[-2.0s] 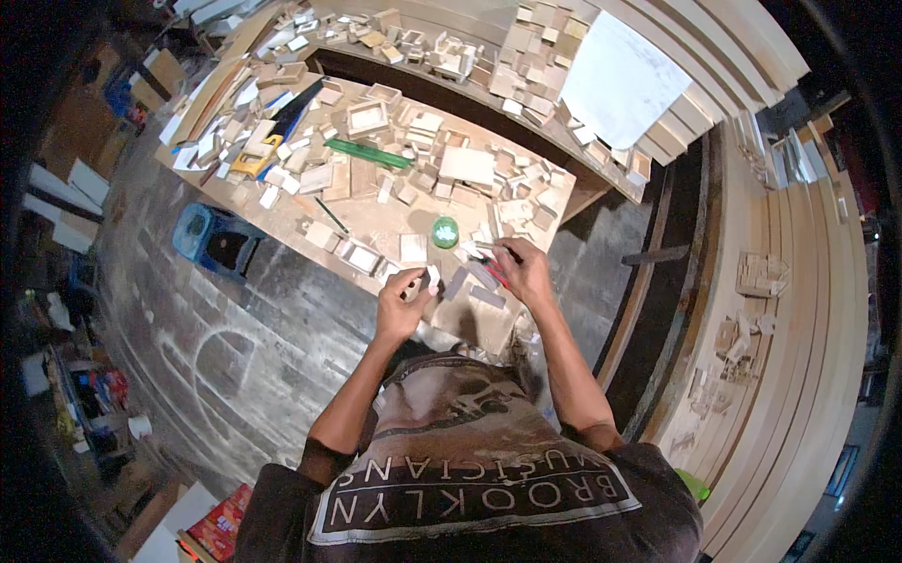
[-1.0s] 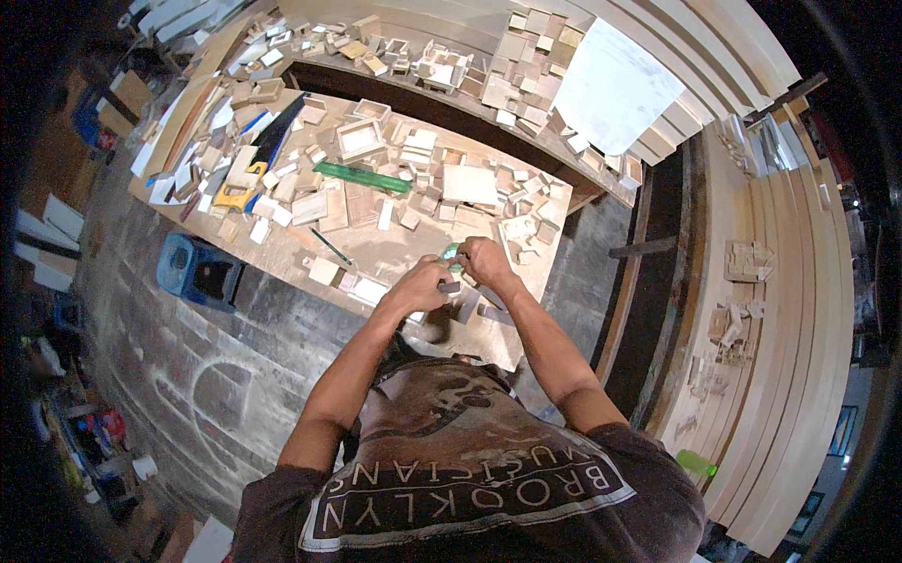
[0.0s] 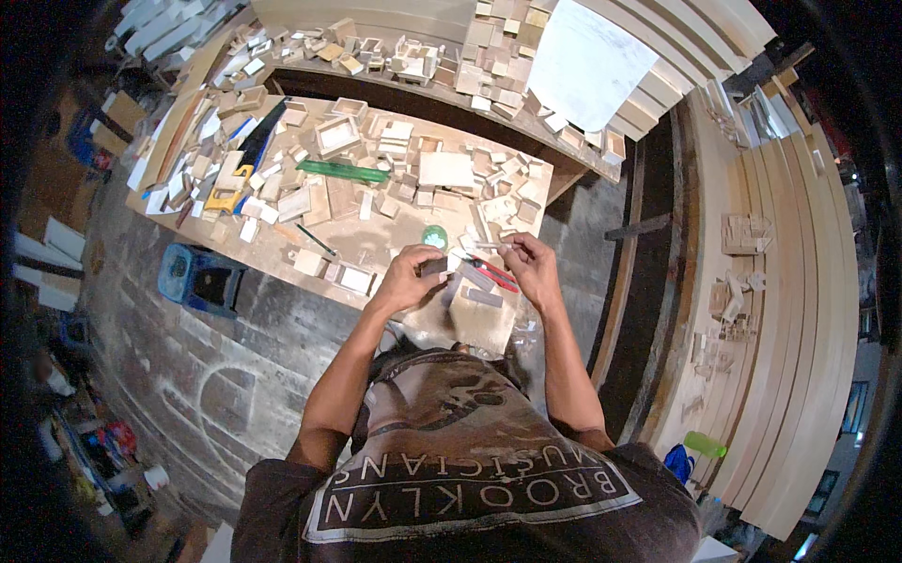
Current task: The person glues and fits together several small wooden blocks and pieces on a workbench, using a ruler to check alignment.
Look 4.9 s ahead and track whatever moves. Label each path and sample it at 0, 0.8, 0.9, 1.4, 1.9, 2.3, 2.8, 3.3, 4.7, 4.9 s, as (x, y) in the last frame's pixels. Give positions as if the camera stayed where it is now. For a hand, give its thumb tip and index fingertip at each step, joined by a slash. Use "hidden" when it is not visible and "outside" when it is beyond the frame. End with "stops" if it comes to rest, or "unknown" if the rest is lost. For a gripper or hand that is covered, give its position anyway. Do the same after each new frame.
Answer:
thin wooden glue stick: (492, 246) (524, 290) (523, 297) (528, 296) (524, 304) (527, 299) (548, 301) (541, 317) (454, 234) (441, 236)
dark wooden strip with white end: (437, 266) (483, 295) (483, 298) (484, 298) (478, 298) (473, 303) (475, 316) hidden (412, 265) hidden
left hand: (443, 279)/(441, 258) (495, 309)/(492, 289) (495, 311)/(491, 291) (496, 307)/(487, 285) (491, 309)/(481, 288) (488, 313)/(479, 290) (469, 322)/(475, 309) (468, 312)/(469, 303) (406, 270)/(417, 241) (403, 269)/(423, 245)
right hand: (501, 249)/(501, 245) (534, 300)/(534, 291) (534, 304)/(534, 294) (538, 310)/(539, 299) (532, 313)/(532, 303) (538, 309)/(536, 300) (561, 311)/(559, 304) (556, 322)/(554, 317) (465, 241)/(465, 234) (444, 235)/(448, 233)

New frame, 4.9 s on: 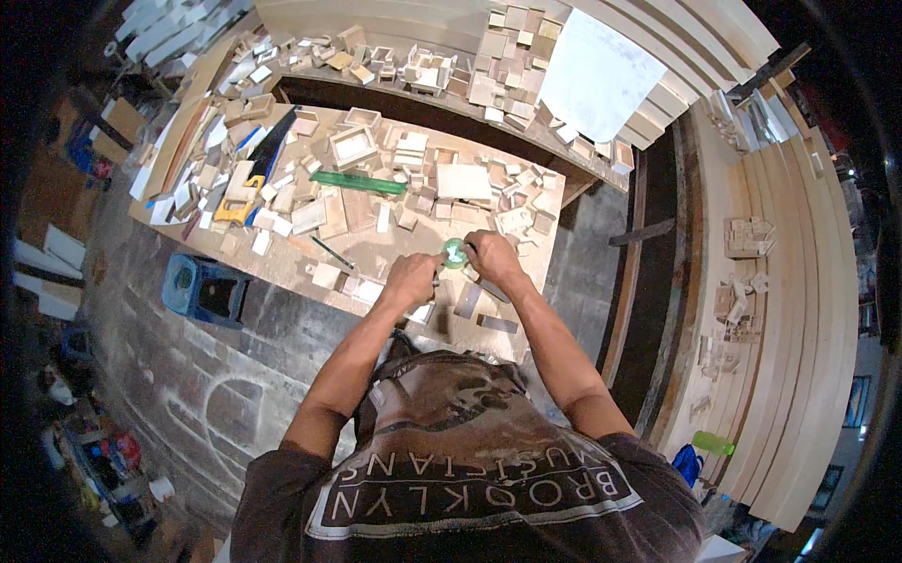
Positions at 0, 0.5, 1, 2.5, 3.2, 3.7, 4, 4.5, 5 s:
thin wooden glue stick: (461, 249) hidden hidden (480, 262) (481, 267) (487, 267) (488, 273) (492, 255) (464, 246)
dark wooden strip with white end: hidden hidden hidden (437, 267) (438, 269) (439, 271) (438, 272) (435, 277) (418, 289)
left hand: (423, 283)/(442, 258) (422, 280)/(443, 263) (425, 279)/(444, 263) (448, 279)/(448, 253) (452, 281)/(452, 253) (453, 282)/(452, 255) (450, 283)/(450, 255) (448, 288)/(448, 261) (427, 297)/(427, 276)
right hand: (464, 249)/(468, 247) (460, 254)/(462, 253) (458, 253)/(460, 252) (493, 267)/(491, 260) (494, 274)/(493, 267) (503, 277)/(502, 269) (501, 280)/(500, 274) (496, 264)/(495, 256) (466, 244)/(468, 236)

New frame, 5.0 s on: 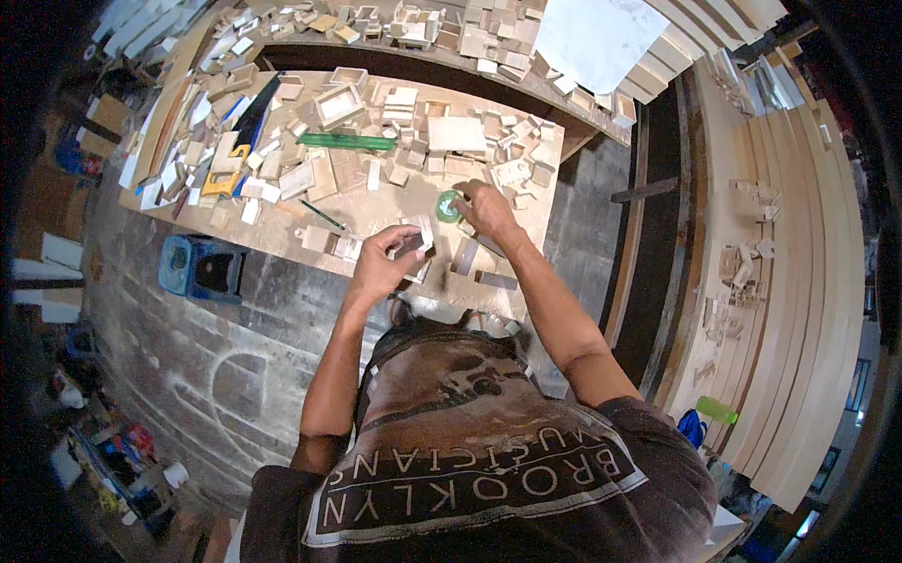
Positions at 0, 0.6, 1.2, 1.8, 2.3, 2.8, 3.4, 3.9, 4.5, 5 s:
dark wooden strip with white end: (410, 246) hidden hidden (467, 277) (462, 273) (463, 273) (465, 274) (463, 271) (464, 283) (465, 281)
dark wooden strip: (465, 255) (465, 255) (474, 262) (482, 269) (480, 268) (481, 269) (483, 270) (483, 268) (493, 270) (493, 270)
dark wooden strip: (496, 280) (506, 282) (502, 298) (502, 298) (502, 298) (502, 298) (502, 298) (502, 298) (488, 298) (479, 295)
left hand: (419, 254)/(418, 233) (486, 270)/(492, 261) (494, 276)/(496, 269) (462, 269)/(455, 259) (467, 281)/(459, 268) (470, 283)/(459, 266) (472, 284)/(459, 263) (468, 280)/(459, 258) (463, 305)/(465, 280) (463, 300)/(467, 280)
right hand: (459, 198)/(461, 189) (503, 289)/(503, 272) (520, 297)/(526, 280) (495, 281)/(492, 265) (493, 279)/(488, 263) (494, 280)/(487, 266) (494, 279)/(486, 265) (493, 278)/(487, 262) (492, 303)/(485, 291) (486, 300)/(482, 290)

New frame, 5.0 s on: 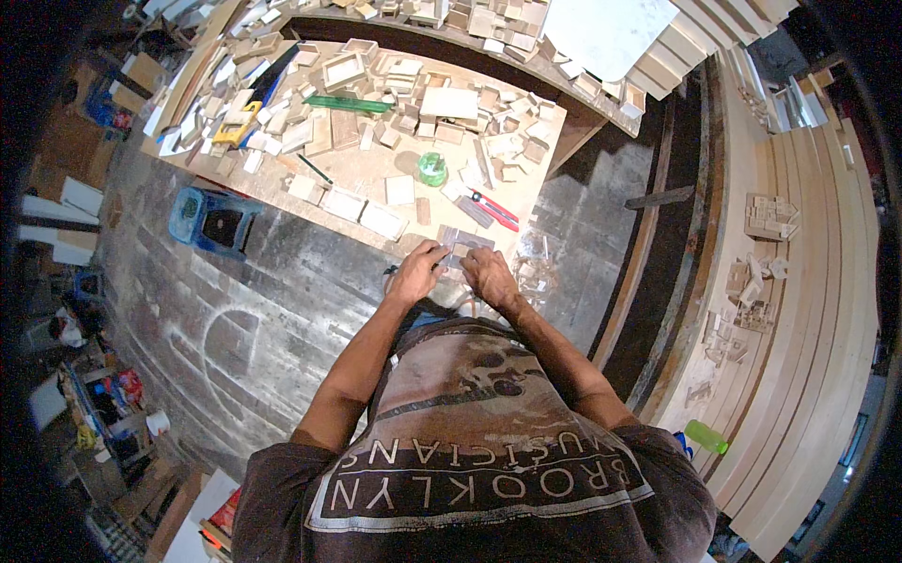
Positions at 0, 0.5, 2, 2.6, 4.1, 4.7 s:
left hand: (441, 269)/(448, 250) (443, 269)/(450, 253) (449, 242)/(452, 232) (450, 245)/(459, 230) (445, 249)/(444, 232) (438, 259)/(439, 254)
right hand: (466, 274)/(463, 263) (466, 277)/(464, 271) (470, 254)/(472, 242) (473, 251)/(473, 240) (472, 265)/(472, 246) (467, 278)/(469, 269)

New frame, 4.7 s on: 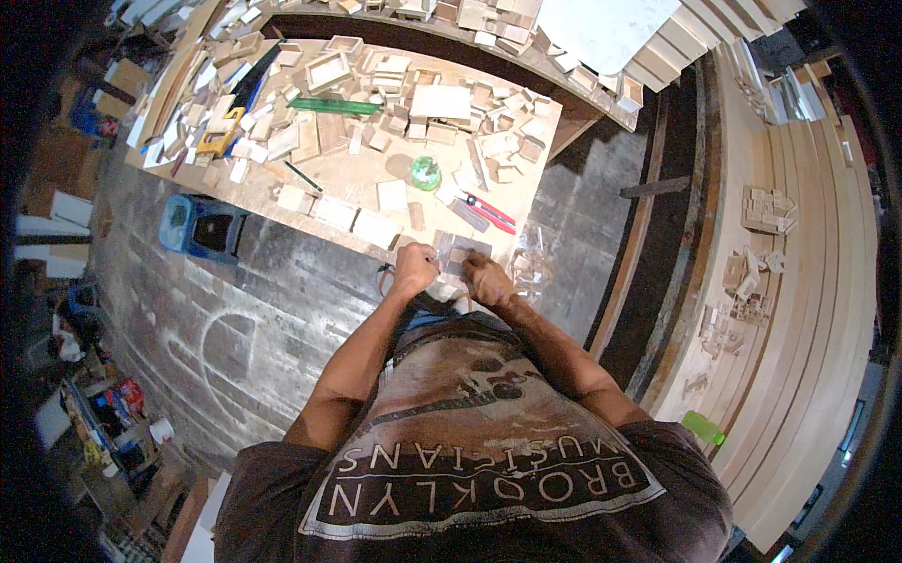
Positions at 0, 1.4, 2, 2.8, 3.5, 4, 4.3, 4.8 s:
left hand: (433, 261)/(434, 256) (455, 268)/(435, 255) (438, 268)/(444, 234) (420, 260)/(438, 245) (425, 256)/(436, 247) stops
right hand: (463, 279)/(464, 270) (464, 275)/(465, 254) (458, 264)/(468, 235) (447, 260)/(461, 234) (453, 266)/(459, 244) (465, 274)/(477, 249) (450, 294)/(464, 266) (439, 294)/(452, 266)

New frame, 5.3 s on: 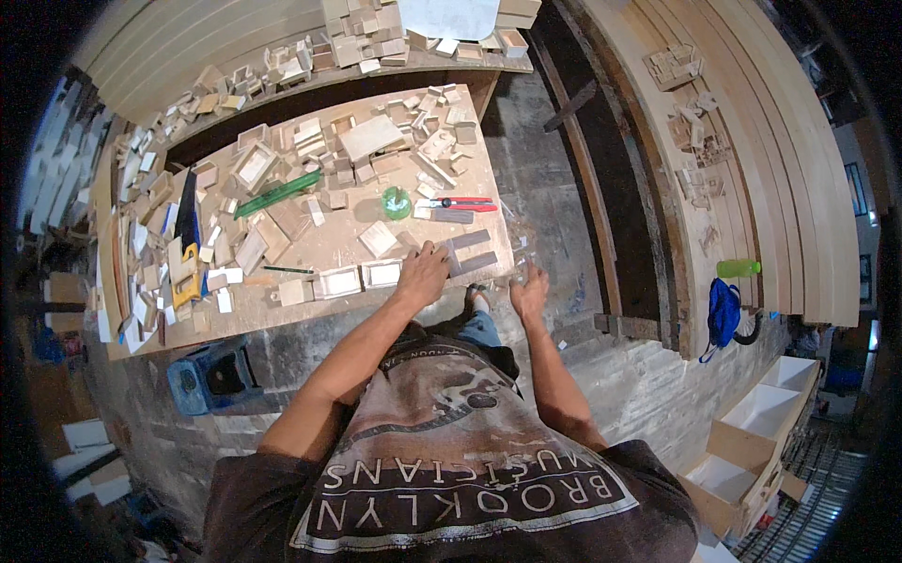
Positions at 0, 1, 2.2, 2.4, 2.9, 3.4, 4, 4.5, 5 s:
dark wooden strip: (451, 215) (446, 215) (498, 244) stops
left hand: (436, 276)/(442, 270) (441, 281)/(445, 267) (454, 277)/(433, 252) (452, 269)/(437, 248) (473, 250)/(469, 228) (472, 249)/(475, 234) (473, 250)/(476, 230) (441, 260)/(431, 257) (446, 260)/(435, 251)
right hand: (508, 281)/(518, 262) (460, 222)/(453, 204) (504, 267)/(487, 224) stops

